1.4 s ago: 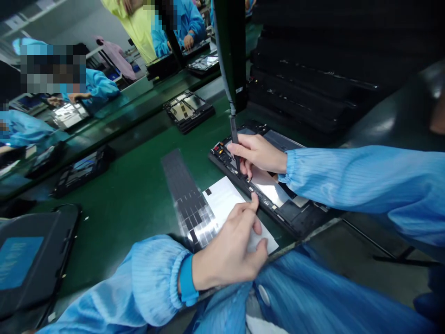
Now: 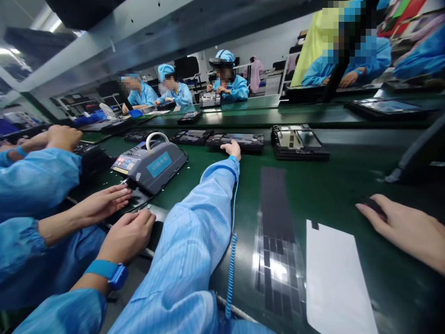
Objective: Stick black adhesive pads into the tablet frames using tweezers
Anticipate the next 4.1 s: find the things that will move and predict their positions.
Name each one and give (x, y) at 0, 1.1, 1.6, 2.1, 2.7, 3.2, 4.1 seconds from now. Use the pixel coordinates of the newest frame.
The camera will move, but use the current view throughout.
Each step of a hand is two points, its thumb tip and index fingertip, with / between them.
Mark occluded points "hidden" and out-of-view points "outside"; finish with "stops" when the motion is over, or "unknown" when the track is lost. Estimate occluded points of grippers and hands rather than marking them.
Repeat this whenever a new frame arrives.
black tweezers: (373, 206) hidden hidden outside (356, 224) (348, 216) outside
open black tablet frame: (298, 142) (310, 146) (345, 180) outside stops

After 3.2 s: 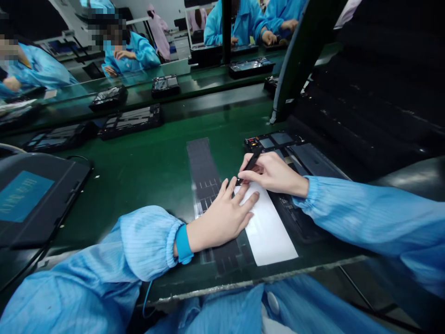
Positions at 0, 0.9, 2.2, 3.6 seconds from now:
black tweezers: (251, 163) (304, 156) (261, 235) (274, 145)
left hand: (253, 214)/(258, 195) (258, 190)/(260, 188) (226, 248)/(225, 221) (251, 186)/(257, 180)
right hand: (238, 175)/(243, 178) (275, 165)/(289, 170) (239, 250)/(240, 246) (264, 151)/(270, 158)

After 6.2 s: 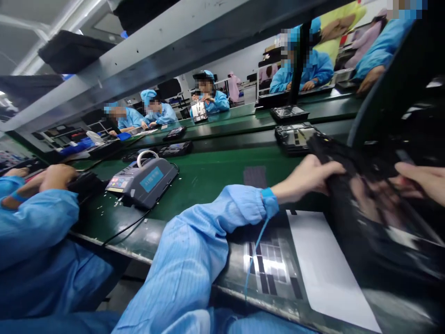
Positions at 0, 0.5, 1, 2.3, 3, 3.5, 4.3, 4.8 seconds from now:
black tweezers: hidden hidden hidden (303, 139) outside outside (322, 196) (315, 197)
open black tablet frame: (379, 204) (239, 144) (224, 148) stops
open black tablet frame: (298, 137) (298, 137) (298, 137) (274, 139) (350, 187) (378, 224) stops
left hand: (346, 170)/(338, 172) (235, 140)/(227, 142) (267, 151)/(268, 157) (322, 257)/(329, 238) (305, 247)/(314, 239) (302, 238)/(304, 221) (304, 239)/(317, 231) (305, 243)/(319, 233)

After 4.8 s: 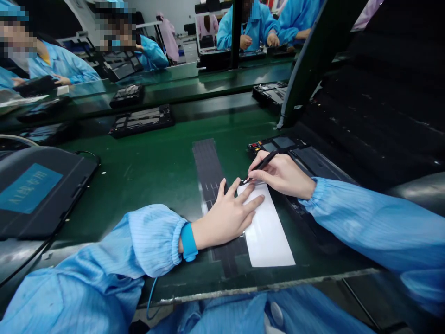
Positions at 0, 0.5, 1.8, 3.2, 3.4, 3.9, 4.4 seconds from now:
black tweezers: (260, 167) (258, 163) (318, 167) hidden (251, 217) (241, 218) (317, 146)
small black adhesive pad: hidden hidden hidden hidden hidden (221, 244) (281, 191)
left hand: (254, 212)/(264, 198) (255, 212)/(263, 197) (265, 200)/(267, 199) (248, 191)/(255, 189) (223, 219)/(218, 210) (218, 234)/(218, 215) (233, 208)/(222, 203)
right hand: (248, 174)/(252, 174) (242, 168)/(251, 170) (293, 167)/(303, 177) unknown

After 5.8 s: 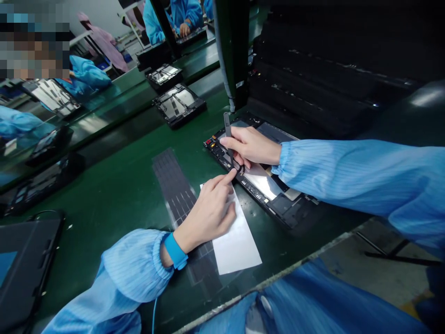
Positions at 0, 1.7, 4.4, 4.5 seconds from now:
black tweezers: (229, 139) (269, 97) hidden hidden
open black tablet frame: (261, 172) (262, 156) (51, 186) (51, 186)
left hand: (230, 204)/(235, 198) (221, 143)/(209, 150) (226, 230)/(227, 207) (227, 227)/(229, 208)
right hand: (219, 142)/(228, 148) (260, 106)/(267, 118) unknown

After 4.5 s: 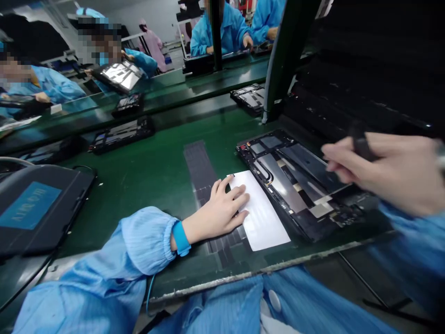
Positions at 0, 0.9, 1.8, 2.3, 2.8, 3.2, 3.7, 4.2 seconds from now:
black tweezers: hidden (245, 155) (300, 161) (297, 185) (252, 193) (220, 199) (220, 198) (261, 133)
small black adhesive pad: hidden hidden hidden hidden hidden hidden (212, 222) (238, 185)
left hand: (247, 213)/(249, 200) (248, 214)/(252, 199) (258, 200)/(257, 191) (254, 200)/(257, 196) (235, 193)/(239, 189) (208, 217)/(209, 208) (208, 219)/(212, 208) (215, 206)/(210, 201)

